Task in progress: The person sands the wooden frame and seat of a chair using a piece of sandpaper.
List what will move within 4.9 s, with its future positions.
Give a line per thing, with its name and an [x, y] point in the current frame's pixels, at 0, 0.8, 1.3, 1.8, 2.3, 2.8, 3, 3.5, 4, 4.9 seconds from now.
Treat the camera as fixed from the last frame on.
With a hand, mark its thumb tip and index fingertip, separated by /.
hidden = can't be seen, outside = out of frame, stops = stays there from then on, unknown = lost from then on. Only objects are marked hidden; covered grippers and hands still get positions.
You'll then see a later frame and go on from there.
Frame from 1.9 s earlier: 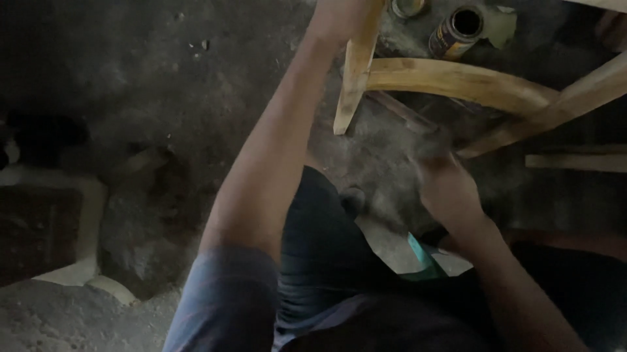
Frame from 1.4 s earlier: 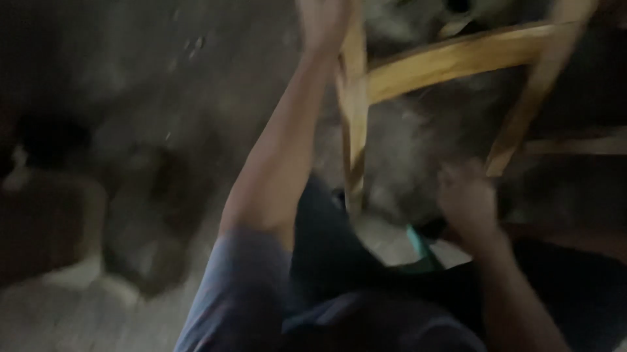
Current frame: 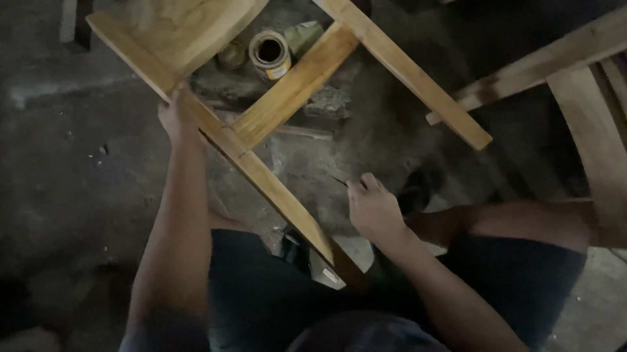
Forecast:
wooden chair back frame: [296, 86] [283, 100] [287, 87] stops
small tin can: [269, 56] [269, 56] [269, 56] [269, 56] [269, 56] [255, 74] [258, 83] [385, 188] [438, 198] hidden
round tin lid: [230, 55] hidden hidden [213, 79] [223, 88] [254, 70] [253, 80] [380, 161] hidden hidden
metal putty knife: [340, 182] [357, 188] [343, 175] [327, 161] [330, 161] [332, 161] [352, 148] [413, 112] [400, 145] hidden
left hand: [187, 91]/[183, 96] [259, 153]/[251, 156] [219, 97]/[215, 90] [216, 92]/[216, 85] [212, 75]/[208, 70] [272, 86]/[251, 46] [282, 104]/[259, 59] [390, 193]/[355, 132] [407, 195]/[411, 163] unknown
right hand: [352, 195]/[350, 184] [361, 198]/[370, 190] [367, 177]/[369, 174] [350, 175]/[350, 173] [356, 179]/[352, 171] [352, 176]/[352, 167] [357, 164]/[358, 156] [394, 135]/[397, 122] [387, 187]/[431, 125] unknown

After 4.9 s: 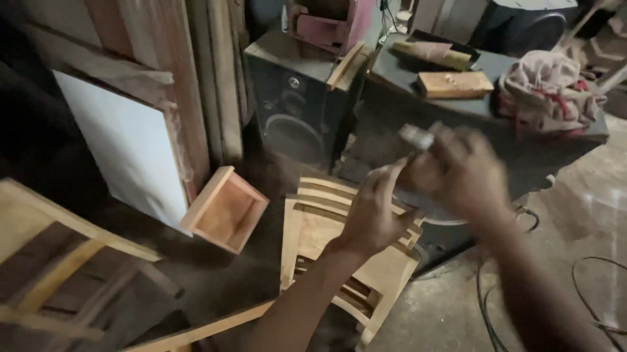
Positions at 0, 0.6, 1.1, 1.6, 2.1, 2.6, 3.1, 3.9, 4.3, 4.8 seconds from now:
wooden chair back frame: [201, 332] [201, 332] [201, 332] [201, 332] [201, 332] [201, 332] outside outside outside outside
left hand: [422, 211]/[406, 162] [313, 266]/[304, 244] outside outside outside outside outside outside outside outside

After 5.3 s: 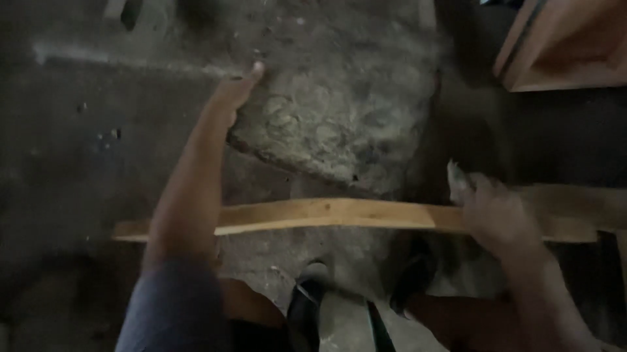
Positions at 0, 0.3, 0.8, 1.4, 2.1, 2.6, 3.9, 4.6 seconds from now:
wooden chair back frame: [338, 212] [341, 189] [352, 202] [346, 209] [355, 218] [362, 216] [292, 197] [283, 267]
folded piece of sandpaper: [458, 183] [462, 137] [485, 121] [490, 186] [397, 200] [440, 196] hidden [361, 229]
worn wooden work stool: [333, 108] [319, 65] [249, 177] stops
left hand: [260, 65]/[236, 79] [243, 56]/[219, 73] [336, 217]/[314, 182] [337, 223]/[316, 208] [341, 212]/[331, 205] [373, 230]/[336, 206] [312, 205]/[295, 188] [185, 311]/[162, 291]
right hand: [464, 196]/[464, 176] [475, 144]/[483, 142] [490, 136]/[490, 120] [464, 205]/[445, 182] [386, 230]/[381, 206] [443, 214]/[448, 185] [360, 286]/[360, 260] [361, 250]/[360, 219]

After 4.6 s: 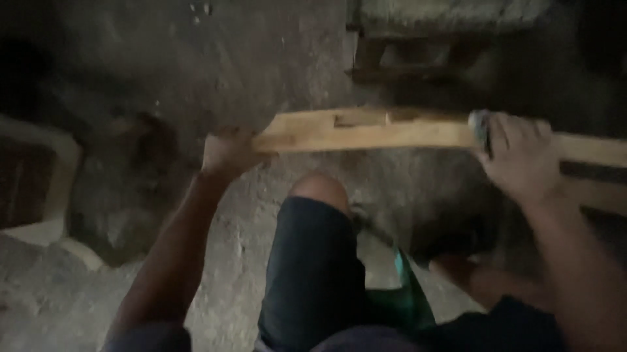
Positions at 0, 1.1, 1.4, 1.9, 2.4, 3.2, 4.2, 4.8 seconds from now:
wooden chair back frame: [407, 131] [471, 109] [504, 109] [516, 108] [511, 105] [562, 115] [544, 112] [560, 119]
folded piece of sandpaper: [480, 130] [499, 99] [466, 100] [459, 103] [465, 97] [516, 102] [581, 105] [463, 125]
left hand: [272, 154]/[253, 131] [359, 135]/[351, 121] [350, 136]/[350, 120] [356, 137]/[349, 121] [360, 141]/[354, 123] [362, 137]/[364, 122] [405, 133]/[399, 122] [398, 125]/[395, 116]
right hand: [468, 151]/[486, 119] [461, 131]/[455, 106] [470, 126]/[452, 103] [457, 140]/[432, 112] [456, 133]/[438, 113] [519, 132]/[505, 97] [499, 142]/[511, 119] [449, 143]/[462, 123]

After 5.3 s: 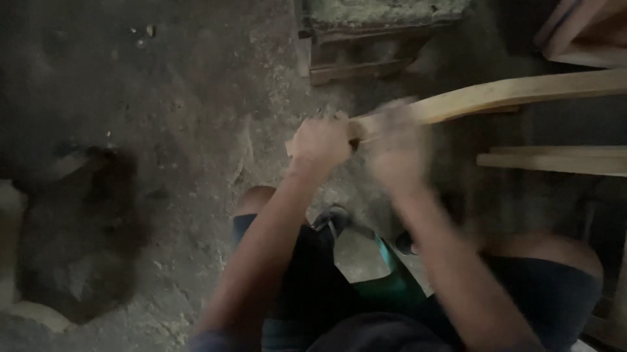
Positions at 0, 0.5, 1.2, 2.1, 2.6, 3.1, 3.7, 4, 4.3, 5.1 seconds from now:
wooden chair back frame: [485, 97] [482, 95] [457, 104] [459, 95] [450, 115] [460, 107] [442, 95] [447, 81] [437, 74] [461, 89]
folded piece of sandpaper: [394, 110] [368, 117] [514, 85] [529, 74] [496, 124] [544, 112] [503, 67] [478, 40] [563, 100] [415, 64]
left hand: [343, 142]/[337, 128] [343, 145]/[335, 131] [345, 144]/[333, 132] [348, 147]/[333, 131] [350, 148]/[338, 133] [344, 147]/[327, 123] [434, 275]/[442, 244] [343, 114]/[317, 53] [249, 106]/[241, 47] [380, 111]/[365, 94]
right hand: [396, 137]/[405, 110] [378, 137]/[387, 113] [474, 100]/[489, 77] [464, 102]/[470, 82] [488, 143]/[493, 146] [508, 140]/[532, 112] [566, 51]/[573, 40] [484, 52]/[500, 25] [501, 100]/[498, 59] [421, 76]/[421, 59]

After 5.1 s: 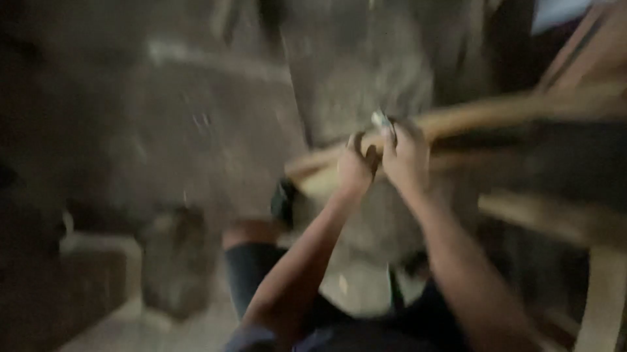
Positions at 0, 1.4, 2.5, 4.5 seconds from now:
wooden chair back frame: [436, 132] [403, 153] [398, 120] hidden
folded piece of sandpaper: [382, 123] [426, 137] [452, 106] [372, 119]
green plastic stool: [394, 291] [379, 260] [360, 289] [360, 289]
left hand: [372, 151]/[362, 138] [385, 220]/[386, 198] [347, 135]/[346, 90] unknown
right hand: [387, 131]/[387, 119] [443, 143]/[429, 127] [486, 125]/[458, 78] [369, 130]/[369, 118]

